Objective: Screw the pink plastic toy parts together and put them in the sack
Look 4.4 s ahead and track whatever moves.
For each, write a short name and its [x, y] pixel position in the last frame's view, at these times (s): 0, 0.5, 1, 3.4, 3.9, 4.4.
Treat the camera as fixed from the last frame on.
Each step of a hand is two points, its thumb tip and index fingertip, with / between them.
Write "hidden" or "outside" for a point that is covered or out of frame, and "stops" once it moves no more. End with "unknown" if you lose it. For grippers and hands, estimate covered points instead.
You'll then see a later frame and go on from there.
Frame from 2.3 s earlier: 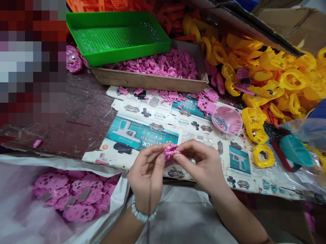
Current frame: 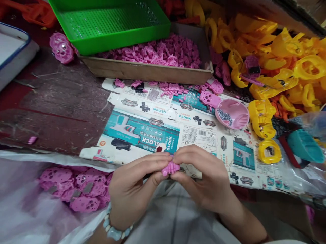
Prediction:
pink toy shell with gray patch: [171, 169] [182, 164] [221, 159] [202, 153] [211, 167] [211, 167]
left hand: [166, 171]/[173, 169] [174, 170]/[179, 156] [232, 114]/[232, 115] [197, 171]/[205, 169] [209, 155]/[211, 157] unknown
right hand: [173, 172]/[171, 166] [189, 161]/[187, 162] outside unknown

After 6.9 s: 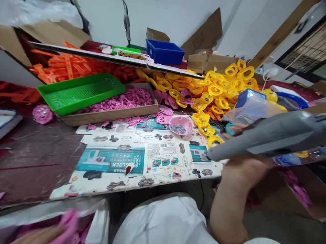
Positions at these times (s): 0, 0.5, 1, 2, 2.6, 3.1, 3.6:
gray electric screwdriver: [270, 138] [270, 153] stops
pink toy shell with gray patch: [164, 119] [159, 118] [121, 164] [130, 169] [118, 177] [108, 183] [126, 172]
small pink plastic clip: [91, 127] [91, 127] [91, 127] [91, 127] [91, 127] [128, 148] [150, 163]
right hand: [222, 145]/[205, 135] [161, 119]/[156, 117] [135, 144]/[132, 140] [123, 159]/[119, 161] [99, 135]/[97, 138] [122, 148]/[124, 146] [150, 163]/[149, 163]

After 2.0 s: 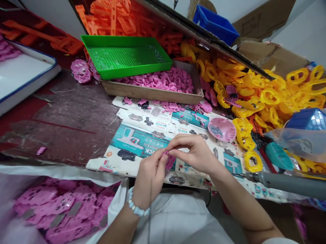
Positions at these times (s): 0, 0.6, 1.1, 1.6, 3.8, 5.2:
gray electric screwdriver: [293, 183] [293, 183] [293, 183] [293, 183] [322, 164] [278, 200]
pink toy shell with gray patch: [169, 161] [151, 165] [143, 168] [160, 161] [189, 159] [189, 159]
small pink plastic clip: [128, 101] [128, 101] [160, 133] [184, 159] hidden hidden
left hand: [165, 155]/[171, 153] [147, 159]/[152, 164] [140, 156]/[142, 163] [161, 150]/[161, 159] [219, 127]/[215, 130] [204, 180]/[201, 173]
right hand: [169, 151]/[166, 153] [139, 112]/[134, 114] [157, 133]/[158, 131] [186, 160]/[185, 159] [315, 164]/[308, 144] [286, 191]/[275, 175]

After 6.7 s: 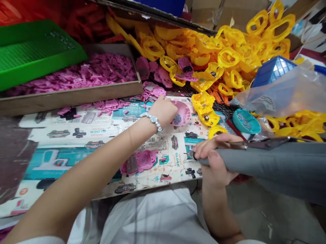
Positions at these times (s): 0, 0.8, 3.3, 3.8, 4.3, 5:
gray electric screwdriver: [270, 161] [228, 168] hidden [294, 226] [291, 152] [291, 152]
pink toy shell with gray patch: [140, 162] [133, 168] [123, 169] hidden hidden hidden
pink toy shell with gray patch: [155, 90] [155, 90] [155, 90] [155, 90] [160, 97] [126, 156]
left hand: [170, 112]/[169, 117] [143, 148]/[148, 149] [135, 171]/[135, 170] unknown
right hand: [209, 150]/[220, 140] [170, 171]/[181, 153] unknown

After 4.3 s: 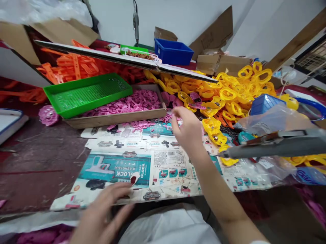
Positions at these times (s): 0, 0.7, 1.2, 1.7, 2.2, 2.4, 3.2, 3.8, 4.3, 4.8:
pink toy shell with gray patch: [178, 119] [147, 168] [136, 159] [145, 181] [143, 181] [145, 179] [131, 186] [126, 182] [136, 180] [146, 191]
small pink plastic clip: [111, 127] [111, 127] [111, 127] [111, 127] [111, 127] [111, 127] [112, 128] [147, 162] [149, 164] [140, 174]
right hand: [170, 118]/[171, 113] [149, 153]/[147, 154] [150, 140]/[144, 138] [140, 163]/[135, 159] [141, 169]/[137, 172] [140, 170]/[138, 177] [117, 130]/[114, 133] [144, 161]/[143, 161] [147, 166]/[148, 164] [144, 180]/[136, 179]

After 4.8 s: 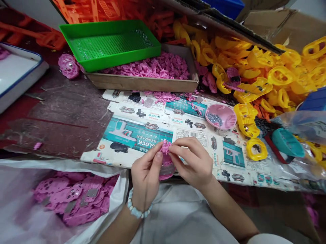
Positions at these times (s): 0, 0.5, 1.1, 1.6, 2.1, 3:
pink toy shell with gray patch: [166, 164] [167, 160] [166, 160] [166, 166] [164, 167] [182, 151]
small pink plastic clip: [166, 147] [166, 158] [165, 157] [166, 162] [163, 163] hidden
left hand: [160, 152]/[162, 143] [162, 160]/[166, 154] [167, 163]/[169, 155] [167, 162]/[170, 161] [165, 165]/[169, 161] [216, 116]/[214, 120]
right hand: [173, 154]/[167, 152] [174, 161]/[170, 156] [173, 161]/[167, 159] [170, 165]/[168, 161] [167, 167]/[167, 165] outside

